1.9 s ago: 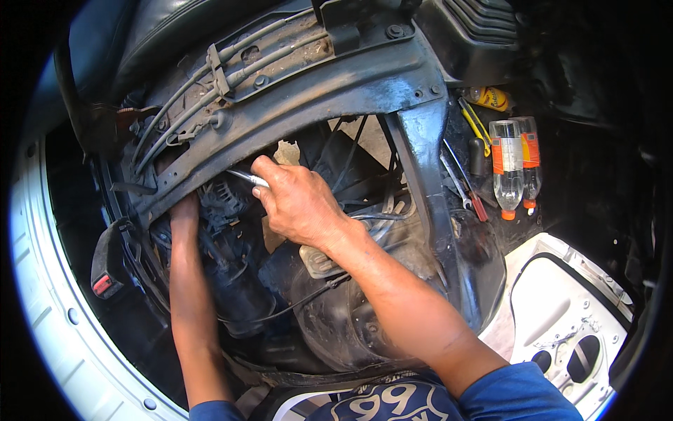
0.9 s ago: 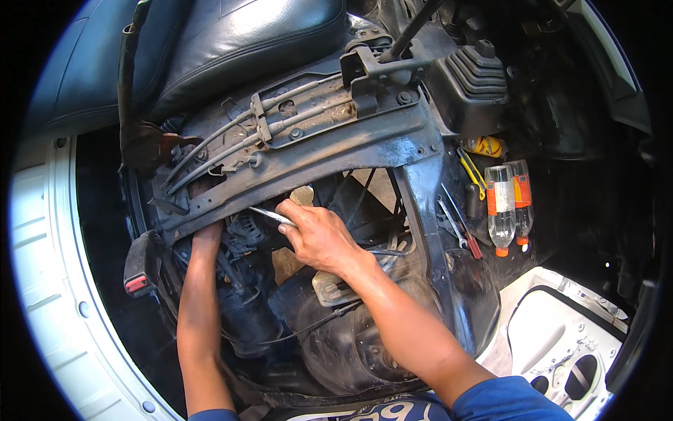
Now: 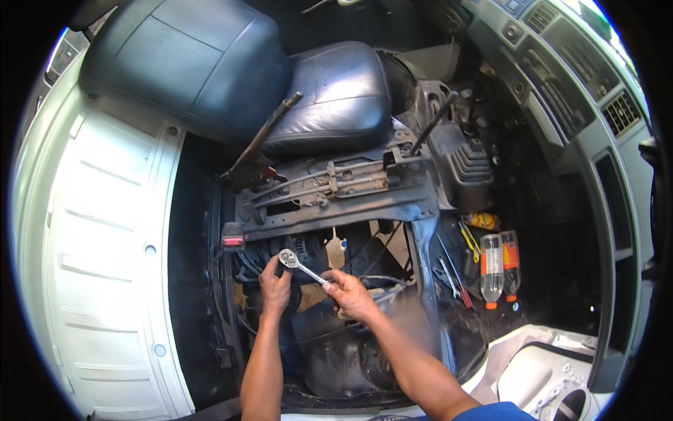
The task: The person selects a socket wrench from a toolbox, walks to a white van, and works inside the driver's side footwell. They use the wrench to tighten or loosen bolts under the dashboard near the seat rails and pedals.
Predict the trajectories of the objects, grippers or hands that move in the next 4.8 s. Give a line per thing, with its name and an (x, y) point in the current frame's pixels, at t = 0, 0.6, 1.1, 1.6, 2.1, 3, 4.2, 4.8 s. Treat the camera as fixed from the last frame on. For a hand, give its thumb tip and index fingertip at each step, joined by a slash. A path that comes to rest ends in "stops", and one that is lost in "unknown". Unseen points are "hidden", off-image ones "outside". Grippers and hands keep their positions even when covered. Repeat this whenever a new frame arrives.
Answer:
chrome ratchet socket wrench: (309, 273) (291, 255) (294, 250) (277, 220) (279, 255) (293, 256) (278, 259) (309, 249)
left hand: (292, 263)/(286, 254) (279, 251)/(274, 245) (276, 242)/(272, 233) (281, 242)/(277, 234) (268, 229)/(264, 225) (265, 240)/(263, 234) (277, 234)/(269, 229) (282, 234)/(275, 231)
right hand: (321, 285)/(318, 281) (307, 260)/(305, 249) (294, 248)/(297, 253) (297, 246)/(301, 251) (281, 257)/(286, 250) (298, 260)/(302, 258) (286, 270)/(294, 266) (308, 251)/(314, 248)

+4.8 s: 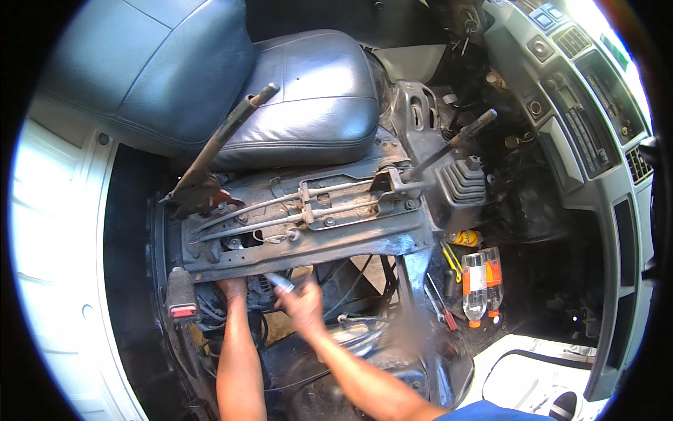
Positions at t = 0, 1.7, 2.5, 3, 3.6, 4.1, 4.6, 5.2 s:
chrome ratchet socket wrench: (273, 278) (235, 241) (235, 239) (235, 240) (253, 286) (263, 282) (234, 243) (230, 242)
right hand: (274, 286)/(280, 280) (299, 255)/(304, 249) (308, 249)/(307, 241) (306, 252)/(305, 246) (261, 300)/(264, 289) (274, 290)/(277, 287) (308, 240)/(305, 233) (283, 274)/(285, 266)

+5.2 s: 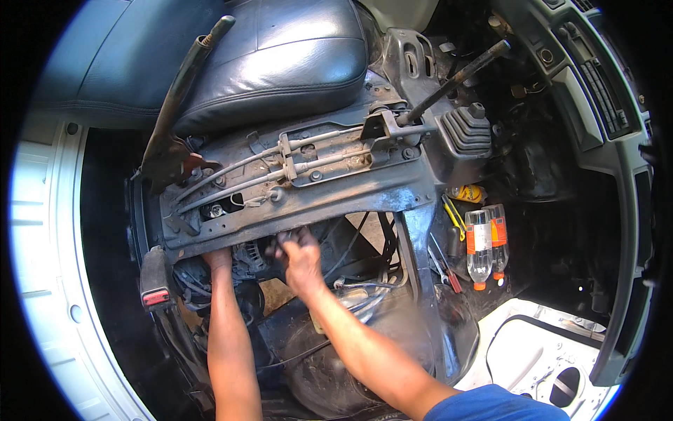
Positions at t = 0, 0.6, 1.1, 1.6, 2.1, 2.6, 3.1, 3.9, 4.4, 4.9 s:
chrome ratchet socket wrench: (216, 210) (226, 263) (217, 208) (257, 240) (261, 242) (291, 265) (294, 265) (302, 255) (299, 257) (294, 259)
right hand: (272, 240)/(273, 230) (236, 281)/(242, 270) (288, 210)/(288, 203) (257, 240)/(259, 232) (267, 240)/(265, 238) (305, 278)/(316, 275) (310, 280)/(312, 275) (309, 280)/(308, 274) (306, 282)/(303, 274) (302, 289)/(298, 280)

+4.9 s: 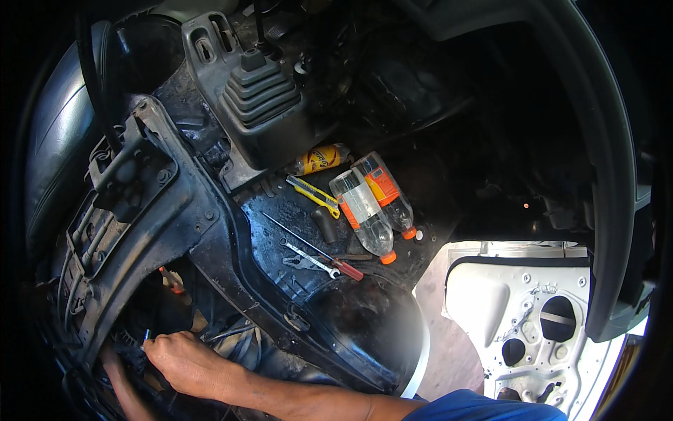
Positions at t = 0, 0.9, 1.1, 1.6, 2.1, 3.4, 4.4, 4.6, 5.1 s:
chrome ratchet socket wrench: (147, 337) (140, 349) (144, 349) (145, 349) (136, 357) (148, 311) (151, 317) (157, 304) (154, 310)
right hand: (170, 362)/(162, 356) (157, 360)/(161, 353) (160, 360)/(169, 355) (161, 358)/(170, 352) (153, 361)/(165, 354) (136, 317)/(144, 326) (127, 317)/(127, 315) (140, 316)/(139, 309) (145, 325)/(148, 316)

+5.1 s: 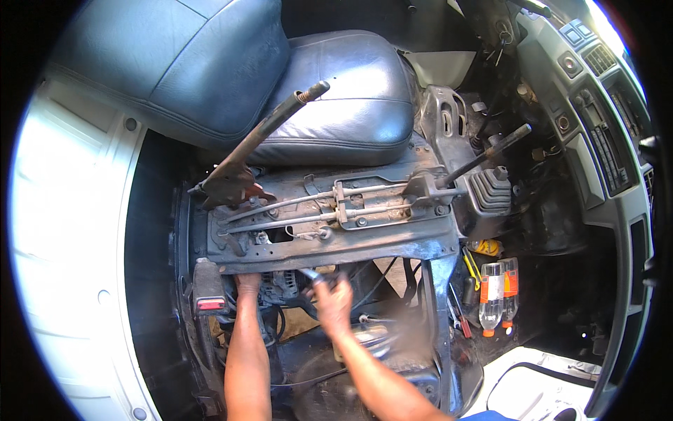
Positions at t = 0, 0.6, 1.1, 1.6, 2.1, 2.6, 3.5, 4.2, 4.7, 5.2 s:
chrome ratchet socket wrench: (307, 274) (257, 236) (291, 275) (313, 270) (262, 234) (272, 283) (262, 234) (262, 234) (268, 283) (265, 234)
left hand: (255, 259)/(251, 247) (254, 255)/(247, 246) (247, 254)/(236, 245) (256, 256)/(248, 249) stops
right hand: (313, 280)/(319, 276) (338, 239)/(337, 232) (301, 283)/(299, 281) (319, 276)/(315, 264) (328, 256)/(324, 256) (279, 304)/(287, 295) (333, 254)/(331, 250) (337, 250)/(333, 244) (275, 307)/(280, 300) (331, 260)/(329, 257)

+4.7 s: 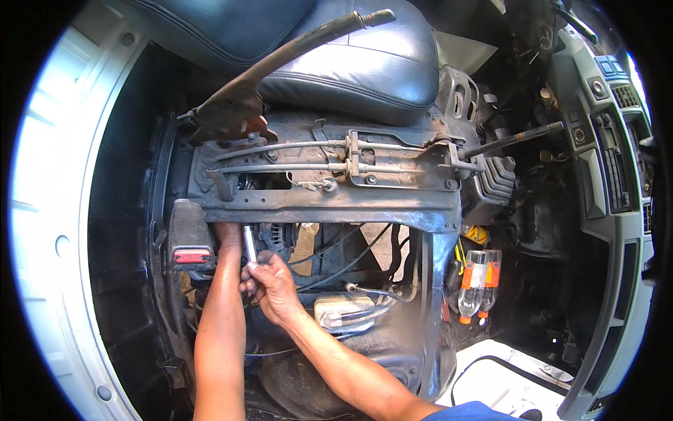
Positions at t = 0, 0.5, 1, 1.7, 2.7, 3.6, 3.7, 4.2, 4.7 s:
chrome ratchet socket wrench: (248, 238) (252, 183) (256, 180) (251, 180) (241, 184) (315, 241) stops
left hand: (240, 203)/(232, 197) (243, 203)/(234, 197) (246, 203)/(233, 192) (243, 203)/(230, 192) (242, 204)/(233, 198) (235, 200)/(222, 184) (233, 197)/(220, 181) (226, 197)/(214, 178) (238, 186)/(223, 164)
right hand: (257, 266)/(263, 258) (323, 220)/(320, 216) (333, 213)/(329, 207) (322, 220)/(315, 216) (273, 229)/(271, 235) (322, 262)/(333, 259) (320, 263)/(331, 258) (315, 260)/(326, 258) (318, 262)/(331, 260)

